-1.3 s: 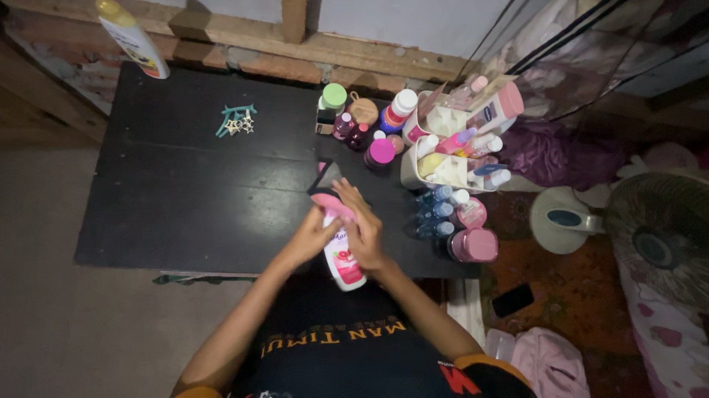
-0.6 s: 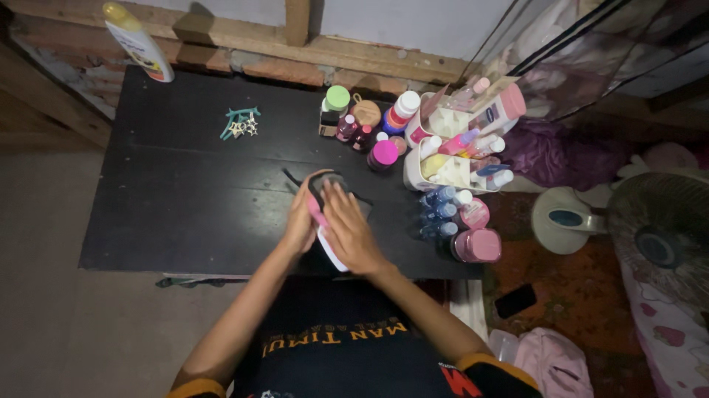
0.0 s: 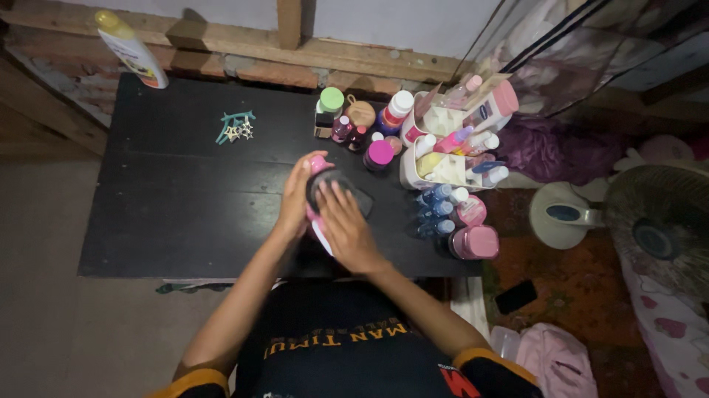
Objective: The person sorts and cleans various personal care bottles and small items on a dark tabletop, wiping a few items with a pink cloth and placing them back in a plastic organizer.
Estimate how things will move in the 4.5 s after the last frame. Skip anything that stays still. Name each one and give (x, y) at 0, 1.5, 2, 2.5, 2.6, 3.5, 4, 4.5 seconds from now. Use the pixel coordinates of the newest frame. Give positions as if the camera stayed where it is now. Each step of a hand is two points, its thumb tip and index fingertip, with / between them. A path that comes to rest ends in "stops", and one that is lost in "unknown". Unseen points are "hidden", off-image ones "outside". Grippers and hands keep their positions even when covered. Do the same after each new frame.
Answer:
white lotion bottle with pink cap: (318, 216) (319, 227) (320, 195) (350, 188) (348, 189) (345, 211) (338, 217) (331, 223)
pink and grey cloth: (336, 196) (333, 197) (338, 234) (365, 210) (368, 204) (363, 206) (347, 208) (342, 239)
left hand: (304, 161)/(321, 154) (314, 160)/(326, 157) (285, 147)/(289, 148) (331, 206)/(316, 185) (330, 209)/(317, 189) (341, 224)/(343, 202) (352, 235)/(328, 174) (337, 236)/(344, 210)
right hand: (323, 223)/(321, 197) (326, 217)/(313, 198) (369, 237)/(363, 223) (396, 190)/(393, 180) (394, 186)/(395, 177) (366, 207)/(364, 195) (351, 227)/(347, 216) (351, 212)/(340, 206)

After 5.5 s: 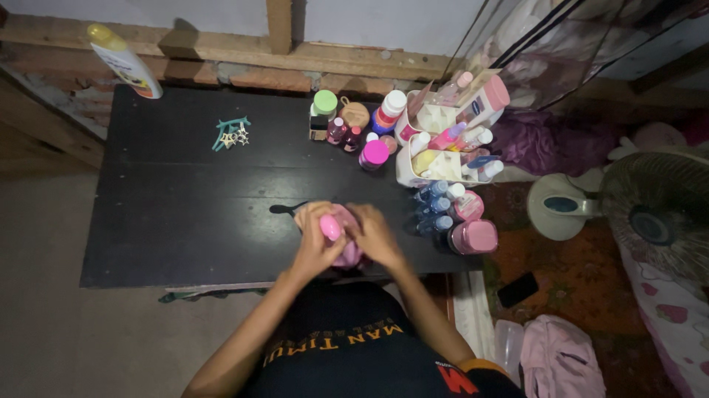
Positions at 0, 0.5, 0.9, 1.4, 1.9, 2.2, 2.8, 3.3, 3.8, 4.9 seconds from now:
white lotion bottle with pink cap: (331, 229) (354, 207) (500, 90) (479, 94) (463, 101) stops
white lotion bottle with yellow cap: (126, 63) (126, 63) (126, 63) (126, 63) (126, 63) (126, 63) (123, 58) (242, 148) (293, 200) (323, 223)
pink and grey cloth: (346, 243) (339, 232) (339, 232) (339, 232) (339, 232) (339, 232) (328, 220) (324, 230) (333, 245) (341, 238)
left hand: (347, 237)/(334, 211) (366, 222)/(340, 176) (280, 185)/(264, 165) (239, 195)/(225, 180) (229, 187)/(214, 171) (164, 124)/(124, 108) (130, 50)/(80, 24) (230, 137)/(220, 117) (294, 187)/(286, 166) (330, 212)/(322, 190)
right hand: (348, 221)/(347, 205) (363, 209)/(363, 184) (528, 90)/(543, 64) (498, 85)/(506, 63) (476, 92)/(481, 73) (473, 93)/(482, 69) (344, 212)/(341, 198) (332, 226)/(323, 206) (331, 223)/(334, 214) (339, 198)/(328, 186)

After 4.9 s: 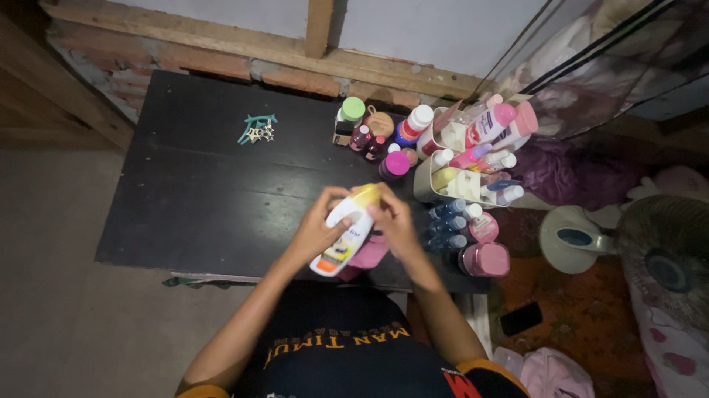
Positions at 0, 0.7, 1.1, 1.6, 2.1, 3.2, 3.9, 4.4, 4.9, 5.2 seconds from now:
white lotion bottle with yellow cap: (346, 230) (351, 235) (353, 235) (343, 238) (351, 242) (352, 221) (347, 213) (341, 234) (342, 219) (335, 190)
pink and grey cloth: (369, 248) (379, 246) (381, 246) (377, 246) (382, 243) (370, 247) (361, 244) (365, 241) (369, 236) (369, 230)
left hand: (354, 219)/(348, 197) (361, 227)/(364, 220) (361, 227)/(363, 216) (353, 227)/(356, 225) (356, 250)/(360, 234) (359, 228)/(363, 209) (356, 222)/(357, 201) (344, 239)/(358, 227) (350, 224)/(357, 202) (342, 189)/(338, 176)
right hand: (366, 208)/(357, 194) (375, 213)/(364, 199) (379, 213)/(367, 194) (375, 220)/(368, 186) (384, 242)/(362, 205) (384, 217)/(364, 190) (367, 220)/(364, 178) (368, 246)/(368, 208) (370, 224)/(364, 186) (382, 209)/(392, 188)

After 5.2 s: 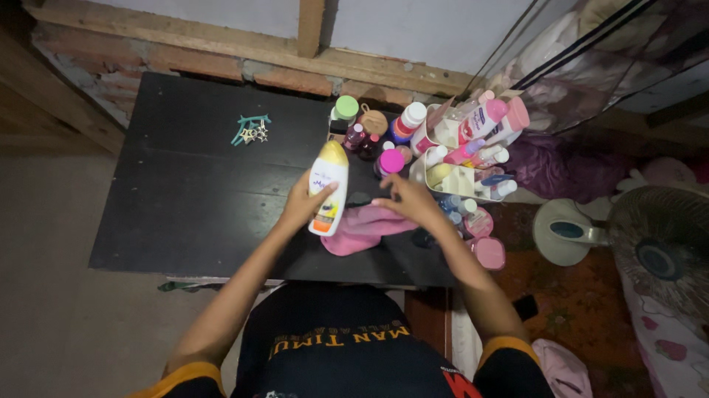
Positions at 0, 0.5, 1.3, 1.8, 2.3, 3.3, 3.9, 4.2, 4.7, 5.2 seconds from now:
white lotion bottle with yellow cap: (328, 188) (325, 182) (325, 167) (327, 180) (324, 185) (315, 192) (326, 187) (330, 194) (318, 186) (327, 189)
pink and grey cloth: (363, 227) (359, 225) (338, 187) (333, 204) (336, 204) (330, 243) (330, 248) (350, 217) (341, 221) (330, 248)
left hand: (335, 187)/(331, 174) (324, 178)/(322, 167) (293, 167)/(321, 155) (319, 175)/(325, 159) (318, 180)/(328, 159) (330, 202)/(314, 164) (335, 189)/(329, 163) (339, 202)/(331, 182) (319, 182)/(312, 169) (321, 185)/(320, 173)
right hand: (376, 205)/(385, 184) (381, 203)/(381, 194) (316, 198)/(312, 170) (338, 182)/(355, 153) (338, 195)/(343, 161) (343, 218)/(338, 206) (350, 208)/(353, 183) (353, 182)/(347, 166) (348, 189)/(340, 183) (350, 208)/(333, 208)

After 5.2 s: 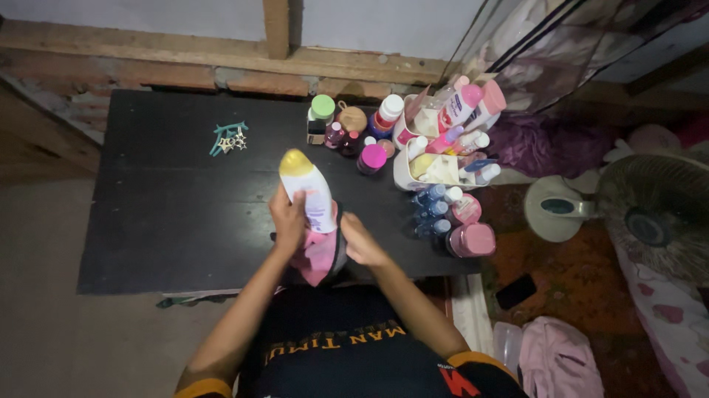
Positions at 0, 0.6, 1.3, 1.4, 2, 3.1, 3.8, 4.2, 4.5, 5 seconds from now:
white lotion bottle with yellow cap: (309, 192) (330, 204) (325, 229) (327, 228) (309, 204) (318, 184) (317, 183) (326, 195) (309, 182) (336, 189)
pink and grey cloth: (319, 251) (332, 245) (341, 244) (338, 246) (324, 245) (325, 228) (323, 223) (350, 208) (333, 235) (328, 231)
left hand: (303, 189)/(301, 177) (327, 202)/(321, 190) (330, 239)/(317, 221) (329, 239)/(317, 220) (288, 192)/(300, 183) (309, 186)/(320, 183) (309, 184)/(313, 174) (314, 188)/(320, 176) (296, 181)/(303, 172) (336, 195)/(332, 179)
right hand: (336, 209)/(319, 211) (351, 206)/(349, 188) (319, 203)/(310, 205) (320, 204)/(306, 205) (327, 213)/(318, 190) (324, 193)/(342, 159) (324, 202)/(345, 168) (348, 171)/(331, 163) (345, 207)/(331, 196) (362, 199)/(361, 162)

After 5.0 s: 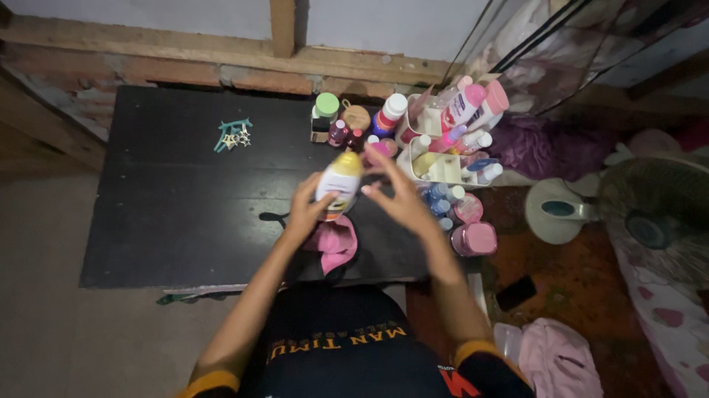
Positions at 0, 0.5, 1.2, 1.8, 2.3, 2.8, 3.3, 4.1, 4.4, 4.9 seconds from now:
white lotion bottle with yellow cap: (338, 187) (467, 96) (450, 104) (445, 100) stops
pink and grey cloth: (335, 243) (335, 243) (335, 243) (335, 243) (335, 243) (323, 229) (336, 223) (336, 234) (335, 234) (334, 226)
teal hair clip: (234, 124) (234, 124) (234, 124) (234, 124) (236, 122) (282, 171) (309, 188) (338, 202) (328, 198) (315, 195)
left hand: (337, 192)/(334, 176) (294, 172)/(288, 154) (250, 188)/(246, 176) (228, 152)/(214, 137) (225, 127)/(223, 121) (269, 167)/(268, 161) (308, 201)/(312, 194) (330, 216)/(327, 204) (312, 208)/(313, 195) (303, 207)/(301, 194)
right hand: (364, 196)/(363, 159) (487, 88)/(504, 61) (460, 92)/(472, 70) (456, 93)/(478, 64) (368, 203)/(367, 194) (340, 205)/(347, 194) (353, 198)/(348, 191) (352, 196)/(348, 191) (348, 196)/(345, 191) (360, 193)/(360, 186)

